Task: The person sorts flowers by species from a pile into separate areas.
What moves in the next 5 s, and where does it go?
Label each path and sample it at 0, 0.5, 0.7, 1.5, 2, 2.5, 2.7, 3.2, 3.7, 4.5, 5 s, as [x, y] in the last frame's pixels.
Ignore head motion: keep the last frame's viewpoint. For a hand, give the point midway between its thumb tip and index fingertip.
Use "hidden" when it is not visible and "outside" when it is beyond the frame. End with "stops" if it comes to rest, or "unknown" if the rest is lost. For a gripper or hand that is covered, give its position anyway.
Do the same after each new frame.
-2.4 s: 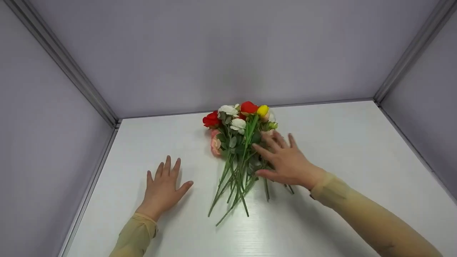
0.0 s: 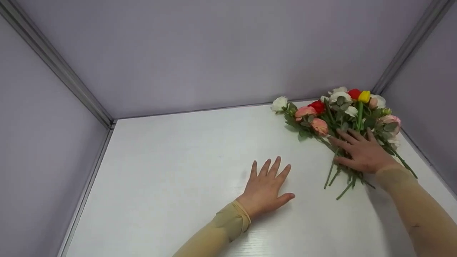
red rose: [356, 100] [355, 99] [355, 99] [380, 121] [330, 122] [241, 131] [236, 134] [237, 135] [238, 134] [148, 151] [119, 160]
right hand: [331, 148] [357, 138] [380, 140] [379, 150] [329, 160] [259, 174] [252, 178] [250, 188] [251, 186] [231, 172] [208, 185]

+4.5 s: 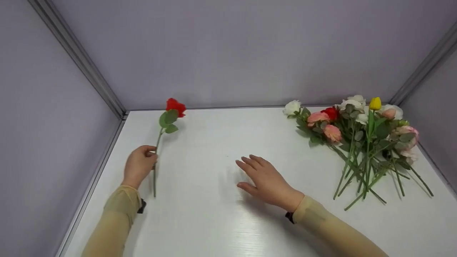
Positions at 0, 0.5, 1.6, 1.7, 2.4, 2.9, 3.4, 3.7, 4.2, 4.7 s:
red rose: [159, 142] [130, 149] [137, 146] stops
yellow tulip: [369, 138] [369, 138] [369, 138] [369, 138] [369, 138] [370, 144] [301, 142] [249, 146] [253, 145] [255, 145]
left hand: [159, 151] [129, 155] [155, 141] [173, 141] [291, 197] [302, 195] [273, 161] [252, 149] [256, 152] [258, 155]
right hand: [238, 172] [214, 183] [257, 168] [274, 163] [370, 166] [362, 170] [298, 170] [262, 182] [257, 184] [257, 185]

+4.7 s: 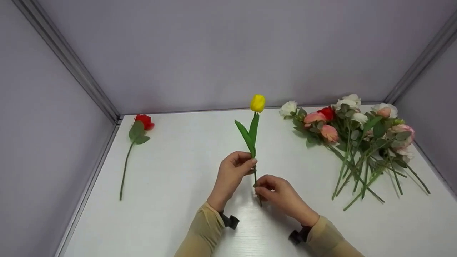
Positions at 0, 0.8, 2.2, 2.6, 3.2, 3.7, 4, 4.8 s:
yellow tulip: [253, 148] [185, 153] [171, 149] stops
white two-bloom flower sprig with bud: [349, 135] [349, 135] [349, 135] [349, 135] [351, 138] [327, 129] [293, 131] [280, 136]
left hand: [255, 158] [188, 151] [232, 153] [290, 200] [308, 216] [294, 190] [286, 183] [279, 187]
right hand: [255, 187] [242, 176] [302, 159] [351, 152] [350, 155] [322, 142] [292, 144] [279, 148]

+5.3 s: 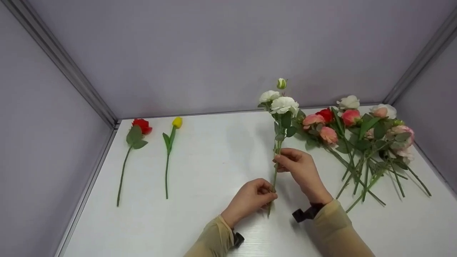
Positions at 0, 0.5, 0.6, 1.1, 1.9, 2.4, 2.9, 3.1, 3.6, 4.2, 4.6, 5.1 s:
white two-bloom flower sprig with bud: [278, 139] [281, 137] [280, 138] [276, 138] [244, 148] stops
pale pink two-bloom flower sprig with bud: [389, 148] [389, 148] [389, 148] [389, 148] [389, 148] [389, 148] [389, 148] [387, 151] [384, 149] [330, 137] [286, 132] [283, 136]
left hand: [276, 192] [275, 190] [274, 190] [270, 190] [244, 182] [247, 180] [305, 205] [324, 222] [322, 225] [295, 194] [275, 186] [277, 190]
right hand: [276, 153] [277, 151] [277, 151] [275, 151] [265, 164] [284, 166] [364, 160] [365, 163] [362, 158] [322, 145] [282, 141] [277, 152]

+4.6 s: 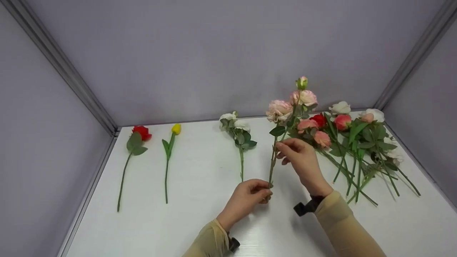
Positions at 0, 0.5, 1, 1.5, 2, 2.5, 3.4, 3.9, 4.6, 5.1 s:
pale pink two-bloom flower sprig with bud: [281, 136] [278, 139] [280, 138] [279, 139] [277, 140] [270, 143] [228, 154] stops
left hand: [272, 188] [274, 192] [273, 190] [269, 190] [269, 186] [267, 188] [231, 186] [235, 185] [295, 204] [328, 224]
right hand: [277, 144] [273, 155] [274, 154] [270, 155] [269, 156] [263, 160] [272, 167] [289, 170] [384, 159] [385, 172]

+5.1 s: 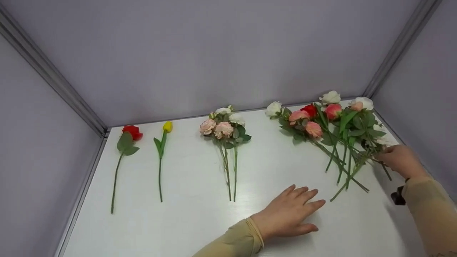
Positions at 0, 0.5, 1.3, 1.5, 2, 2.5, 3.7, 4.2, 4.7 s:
large white rose: [368, 131] [373, 126] [234, 133] [232, 132] [233, 127] [236, 127] [162, 138] [113, 161] [117, 164]
left hand: [321, 213] [312, 205] [249, 154] [245, 154] [240, 151] [239, 152] [159, 157] [112, 178] [117, 177]
right hand: [374, 158] [374, 151] [254, 173] [252, 180] [248, 191] [245, 189] [236, 182] [218, 196] [222, 191]

